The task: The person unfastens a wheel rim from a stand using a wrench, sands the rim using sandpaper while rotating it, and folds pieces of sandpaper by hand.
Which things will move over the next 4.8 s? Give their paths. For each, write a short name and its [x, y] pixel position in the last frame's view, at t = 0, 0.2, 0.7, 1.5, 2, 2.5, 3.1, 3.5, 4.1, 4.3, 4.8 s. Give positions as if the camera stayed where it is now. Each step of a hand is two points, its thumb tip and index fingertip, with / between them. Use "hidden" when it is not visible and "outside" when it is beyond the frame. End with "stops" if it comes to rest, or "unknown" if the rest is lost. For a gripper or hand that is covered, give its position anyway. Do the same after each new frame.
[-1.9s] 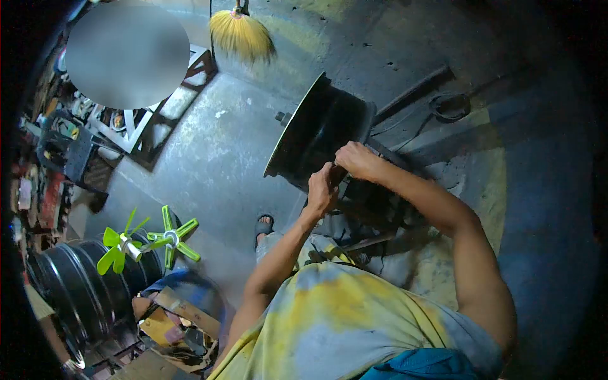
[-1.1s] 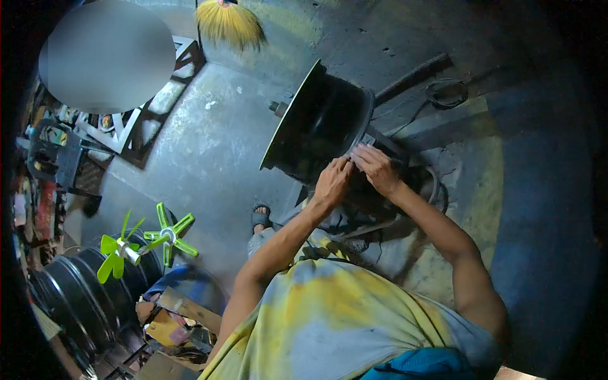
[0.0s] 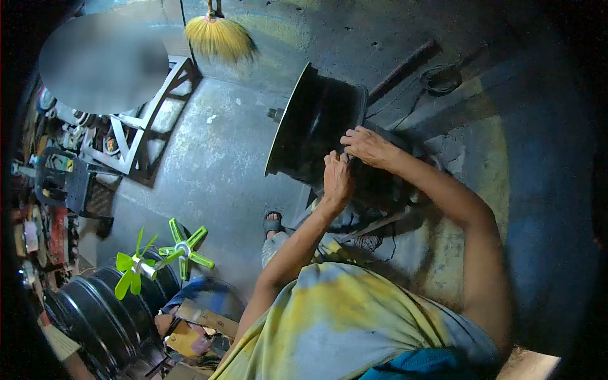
worn maroon sandpaper piece: [346, 154] [345, 150] [344, 148] [342, 156] [342, 186] [321, 215] [299, 241] [303, 257] [276, 278] [243, 311] [195, 352]
purple sandpaper piece: [200, 344] [200, 344] [200, 344] [200, 344] [200, 344] [200, 344] [200, 344] [200, 344] [200, 344] [201, 343] [194, 360]
left hand: [345, 166]/[345, 155] [346, 165]/[345, 153] [347, 161]/[345, 150] [345, 163]/[343, 151] [339, 190]/[338, 189] [306, 221]/[305, 218] [289, 247]/[286, 239] [259, 290]/[256, 289] [204, 347]/[202, 350] [194, 345]/[190, 348] [189, 367]/[190, 365]
right hand: [352, 150]/[355, 151] [353, 150]/[354, 150] [354, 145]/[353, 147] [347, 143]/[347, 141] [355, 179]/[350, 175] [329, 217]/[321, 207] [304, 245]/[302, 234] [308, 260]/[307, 248] [279, 283]/[276, 270] [248, 316]/[244, 304] [214, 358]/[201, 342]

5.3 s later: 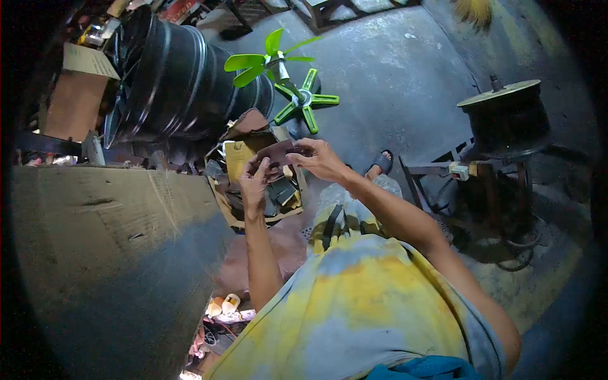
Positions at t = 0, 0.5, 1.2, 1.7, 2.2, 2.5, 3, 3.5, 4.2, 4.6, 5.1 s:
purple sandpaper piece: [275, 153] [258, 160] [353, 113] [453, 90] [466, 51] [481, 64] [537, 153] [542, 151] stops
left hand: [264, 157]/[261, 153] [240, 174]/[238, 165] [346, 100]/[339, 95] [449, 76]/[446, 77] [472, 37]/[468, 35] [484, 47]/[487, 44] [441, 47]/[441, 48] [436, 62]/[441, 63] [434, 68]/[441, 70] [431, 64]/[438, 66] [419, 67]/[426, 70]
right hand: [289, 153]/[290, 148] [285, 140]/[277, 144] [371, 114]/[359, 109] [479, 89]/[461, 81] [469, 47]/[475, 46] [485, 63]/[492, 64] [538, 146]/[539, 151] [539, 143]/[545, 146] stops

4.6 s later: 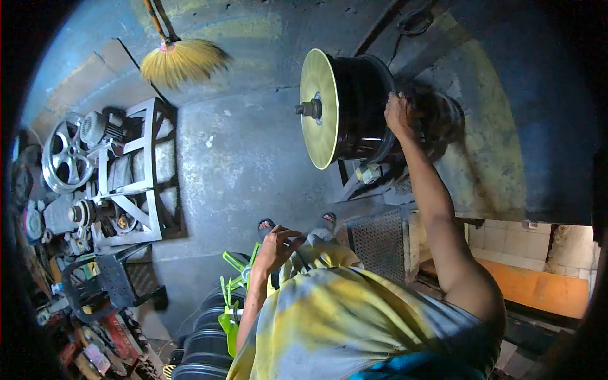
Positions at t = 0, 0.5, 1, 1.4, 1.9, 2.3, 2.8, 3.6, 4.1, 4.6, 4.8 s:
black wheel rim: [349, 107] [348, 108] [348, 108] [349, 109] [345, 111] [340, 106] [343, 106] [337, 111] stops
purple sandpaper piece: [393, 96] [395, 95] [395, 96] [397, 102] [393, 127] [392, 123] [403, 111] [384, 174] [397, 236] [374, 306] [335, 340]
left hand: [299, 241]/[300, 231] [294, 244]/[297, 236] [297, 244]/[298, 236] [298, 244]/[303, 235] [319, 242]/[322, 235] [351, 235]/[353, 232] [364, 244]/[362, 239] [353, 230]/[353, 224] [392, 220]/[387, 215] [382, 278]/[376, 274] [371, 277]/[370, 271]
right hand: [388, 98]/[390, 92] [392, 102]/[394, 91] [395, 95]/[402, 93] [393, 97]/[403, 101] [390, 125]/[399, 130] [392, 118]/[395, 118] [401, 107]/[393, 108] [379, 173]/[385, 167] [390, 234]/[390, 237] [370, 300]/[365, 302] [331, 333]/[328, 342]

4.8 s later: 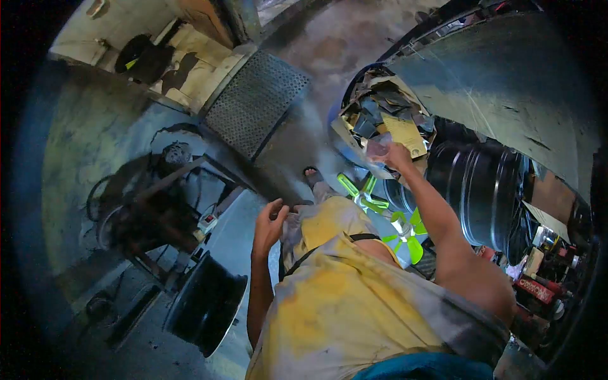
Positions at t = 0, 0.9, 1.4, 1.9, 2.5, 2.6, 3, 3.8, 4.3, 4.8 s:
black sandpaper sheet: hidden [377, 123] [346, 160] [316, 161] [334, 140] [325, 141] [283, 156] [166, 209] [160, 238] [183, 281]
dark sandpaper piece: hidden hidden hidden [373, 123] [342, 122] [332, 125] hidden hidden hidden hidden
left hand: [286, 206]/[280, 198] [335, 152]/[329, 148] [344, 155]/[340, 148] [313, 156]/[315, 150] [319, 120]/[331, 124] [321, 126]/[327, 129] [266, 150]/[277, 147] [159, 211]/[158, 203] [173, 246]/[169, 241] [179, 290]/[178, 290]
right hand: [373, 156]/[384, 146] [385, 125]/[387, 119] [370, 133]/[370, 128] [378, 131]/[379, 123] [339, 121]/[335, 116] [327, 123]/[325, 117] [282, 132]/[284, 139] [148, 205]/[154, 199] [154, 238]/[150, 239] [181, 282]/[182, 278]

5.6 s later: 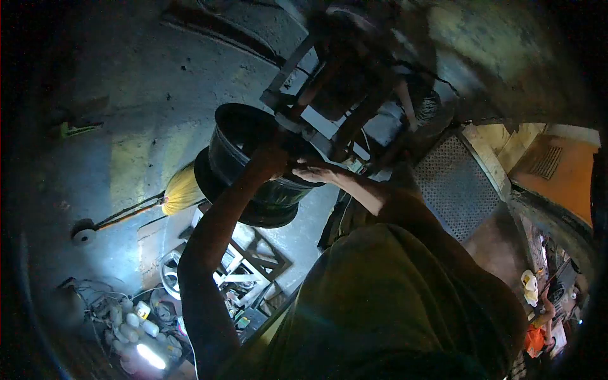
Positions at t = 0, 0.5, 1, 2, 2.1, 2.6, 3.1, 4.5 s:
left hand: [277, 167]/[275, 166] [274, 161]/[272, 160] [283, 164]/[281, 164] [288, 160]/[286, 160] [286, 161]/[284, 161] [284, 157]/[282, 156] [299, 155]/[298, 145] [275, 156]/[272, 155]
right hand: [292, 166]/[292, 162] [288, 166]/[286, 163] [293, 169]/[291, 160] [291, 171]/[293, 161] [290, 171]/[291, 163] [285, 167]/[288, 157] [279, 157]/[280, 154] [266, 166]/[262, 159]

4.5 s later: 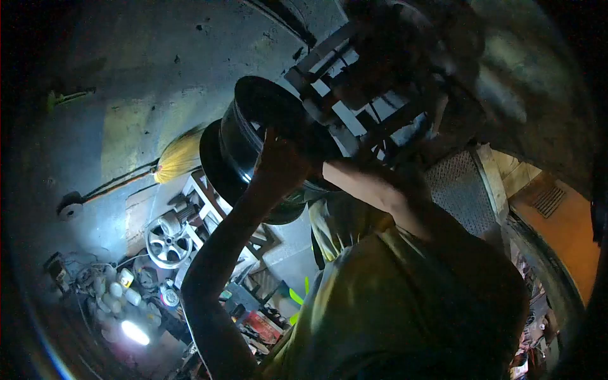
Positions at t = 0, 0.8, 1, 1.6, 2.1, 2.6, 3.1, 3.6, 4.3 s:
black wheel rim: [266, 149] [268, 149] [269, 149] [269, 150] [278, 153] [271, 151] stops
black sandpaper sheet: hidden hidden hidden [302, 163] [334, 138] [412, 205] [374, 232] [368, 241] [382, 240]
dark sandpaper piece: hidden hidden hidden hidden [321, 165] [346, 201] [366, 230] [348, 253] [364, 256]
left hand: [307, 157]/[303, 155] [303, 152]/[298, 150] [299, 154]/[292, 147] [289, 140]/[277, 137] [319, 139]/[310, 135] [415, 190]/[400, 173] [372, 232]/[371, 212] [331, 246]/[337, 232] [364, 250]/[355, 240]
right hand: [286, 158]/[282, 148] [291, 154]/[283, 140] [290, 154]/[281, 140] [303, 153]/[292, 136] [351, 146]/[344, 138] [409, 212]/[400, 197] [384, 236]/[378, 221] [376, 245]/[380, 234] [389, 237]/[391, 215]

